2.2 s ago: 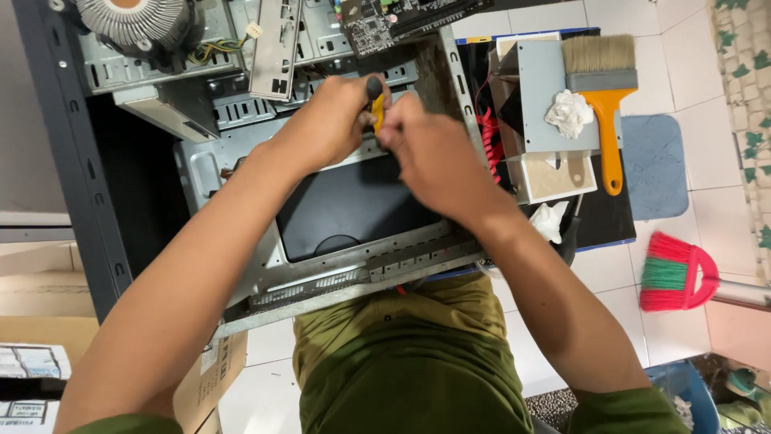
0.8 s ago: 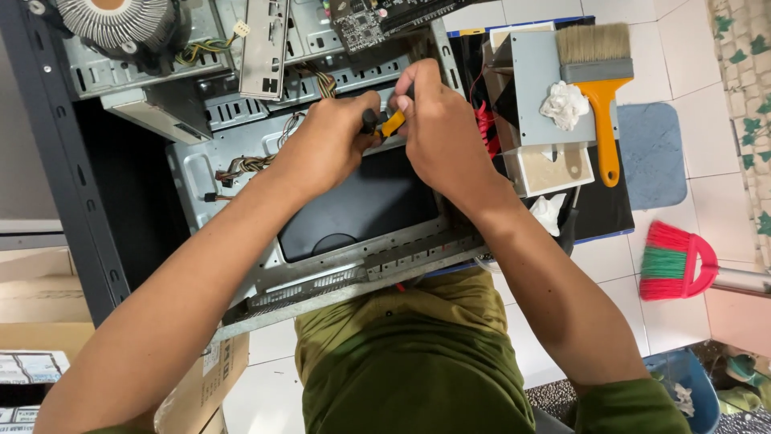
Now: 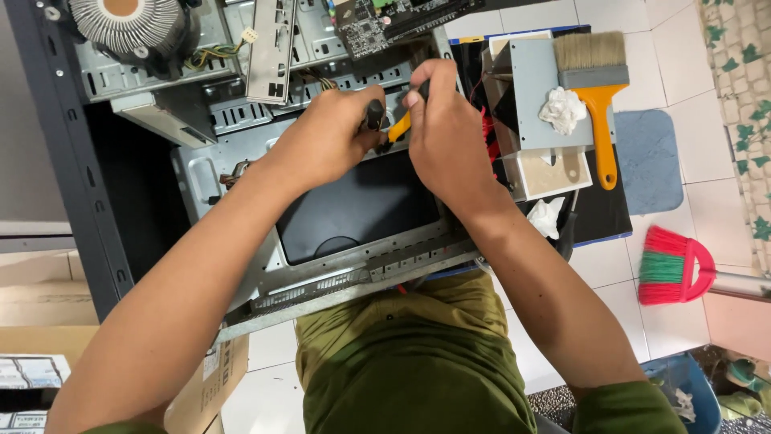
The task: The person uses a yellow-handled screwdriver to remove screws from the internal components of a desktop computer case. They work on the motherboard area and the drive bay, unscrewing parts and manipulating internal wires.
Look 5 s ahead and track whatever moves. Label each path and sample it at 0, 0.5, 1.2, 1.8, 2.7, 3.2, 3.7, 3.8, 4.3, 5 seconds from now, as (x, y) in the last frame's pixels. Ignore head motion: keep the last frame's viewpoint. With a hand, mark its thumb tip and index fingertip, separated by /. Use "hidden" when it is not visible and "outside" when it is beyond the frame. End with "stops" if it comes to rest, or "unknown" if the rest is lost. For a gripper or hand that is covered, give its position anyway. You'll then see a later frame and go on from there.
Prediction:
yellow and black pliers: (393, 125) (411, 121) (413, 119) (414, 120) (416, 120) (415, 119) (414, 121) (413, 121) (414, 121) (419, 122)
left hand: (377, 138)/(372, 122) (351, 149)/(371, 145) (354, 154)/(367, 153) (357, 155)/(356, 158) (408, 120)/(406, 114) (408, 117)/(401, 102) (405, 115)/(399, 117) (405, 115)/(400, 117) (407, 114)/(401, 109) (409, 117)/(414, 97)
right hand: (417, 96)/(418, 85) (476, 65)/(470, 47) (468, 67)/(463, 54) (465, 71)/(461, 59) (439, 83)/(437, 82) (442, 82)/(437, 84) (443, 86)/(438, 87) (443, 86)/(438, 87) (443, 88)/(434, 86) (453, 92)/(434, 98)

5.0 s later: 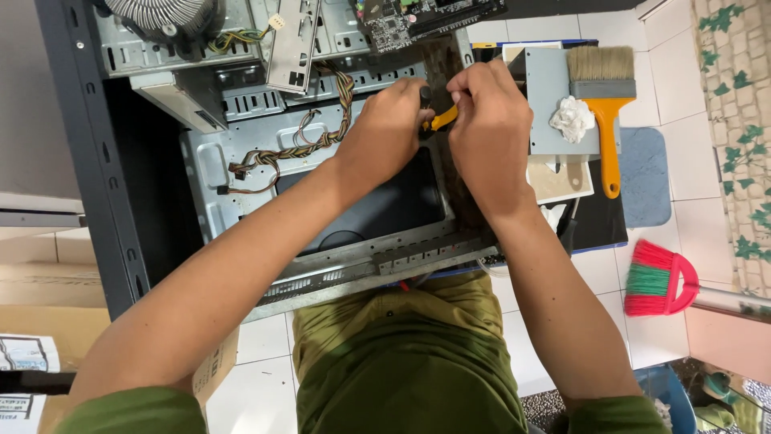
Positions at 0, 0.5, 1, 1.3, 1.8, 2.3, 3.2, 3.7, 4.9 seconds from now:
yellow and black pliers: (437, 119) (438, 126) (435, 123) (440, 112) (442, 116) (437, 122) (461, 244) (506, 220) (505, 218)
left hand: (426, 114)/(432, 95) (410, 116)/(429, 109) (428, 114)/(428, 105) (436, 130)/(424, 120) (412, 133)/(427, 126) (411, 119)/(429, 110) (461, 246)/(456, 230) (425, 148)/(427, 138) unknown
right hand: (475, 92)/(456, 96) (475, 115)/(452, 116) (467, 101)/(453, 94) (449, 99)/(445, 85) (461, 113)/(449, 90) (481, 118)/(454, 101) (452, 245)/(470, 254) (507, 251)/(508, 254) (479, 240)/(498, 210)

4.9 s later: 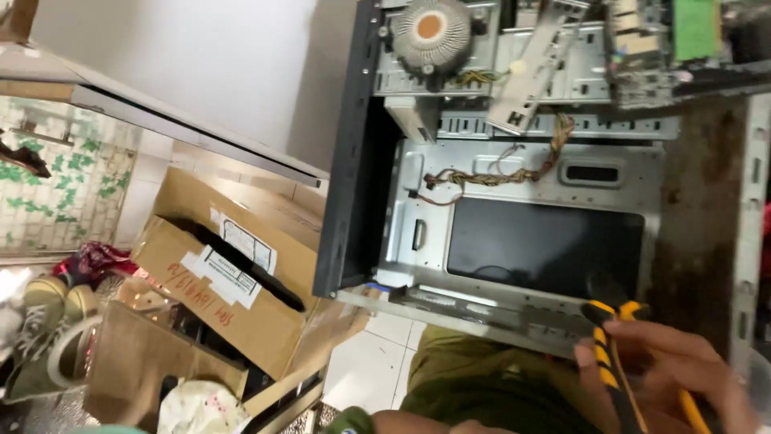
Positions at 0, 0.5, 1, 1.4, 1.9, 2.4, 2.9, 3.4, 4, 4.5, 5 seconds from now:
yellow and black pliers: (618, 338) (565, 318) (574, 347) (336, 311) (338, 313) (349, 312) (349, 320) (349, 322) (348, 321) (345, 323) (352, 332)
right hand: (581, 353)/(610, 325) (552, 347)/(590, 379) (539, 366)/(589, 353) (381, 302)/(364, 309) (351, 294)/(353, 282) (361, 292)/(363, 283) (354, 306)/(357, 295) (357, 316)/(368, 304) (363, 328)/(380, 316) (359, 332)/(375, 315) (360, 326)/(364, 317)

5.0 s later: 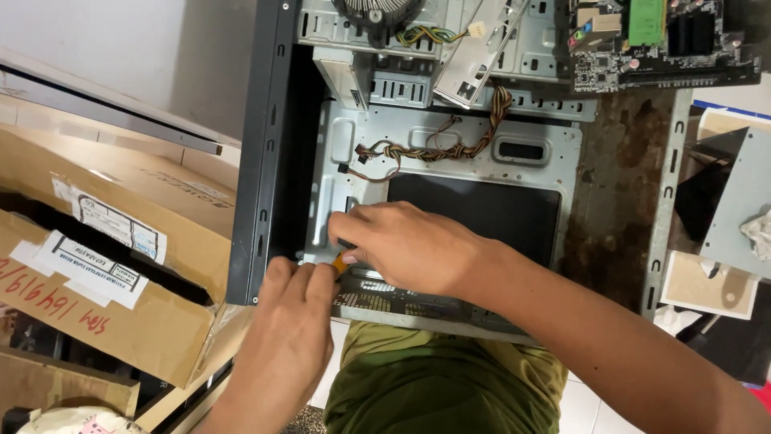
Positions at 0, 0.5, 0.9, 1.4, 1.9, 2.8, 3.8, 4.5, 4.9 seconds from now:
yellow and black pliers: (341, 260) (339, 252) (351, 251) (397, 258) (443, 242) (481, 198) (491, 252) (490, 259) (485, 261)
left hand: (310, 301)/(330, 292) (276, 300)/(313, 271) (329, 289)/(329, 282) (376, 297)/(373, 288) (415, 277)/(414, 259) (453, 193)/(458, 185) (469, 254)/(472, 253) (455, 294)/(463, 290) (462, 296)/(465, 292)
right hand: (351, 255)/(358, 246) (354, 264)/(370, 251) (366, 231)/(370, 220) (410, 240)/(414, 230) (446, 213)/(455, 213) (491, 115)/(503, 110) (529, 249)/(529, 244) (513, 252)/(517, 246) (497, 262)/(506, 259)

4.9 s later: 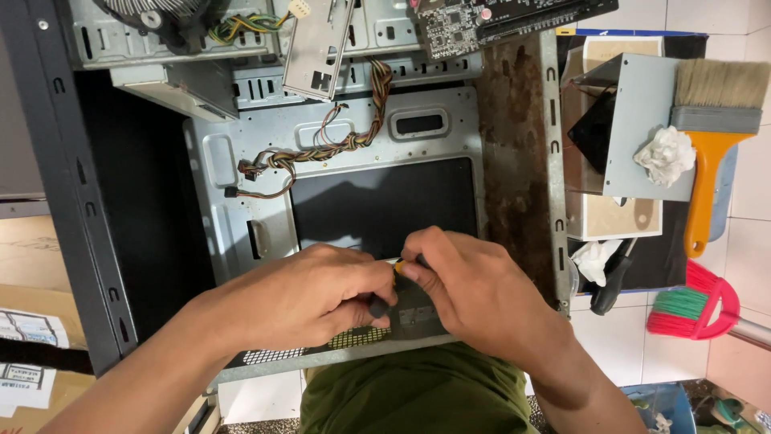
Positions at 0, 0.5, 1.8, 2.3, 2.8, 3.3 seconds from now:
yellow and black pliers: (395, 270) (391, 282) (386, 285) (386, 284) (383, 290) (380, 283)
left hand: (380, 316)/(382, 310) (362, 327)/(379, 332) (351, 324)/(362, 326) (345, 319)/(365, 329) (348, 323)/(369, 335) (356, 294)/(365, 308)
right hand: (407, 270)/(416, 262) (411, 279)/(414, 272) (407, 281)/(416, 271) (404, 285)/(412, 275) (400, 303)/(406, 290) (399, 308)/(415, 301)

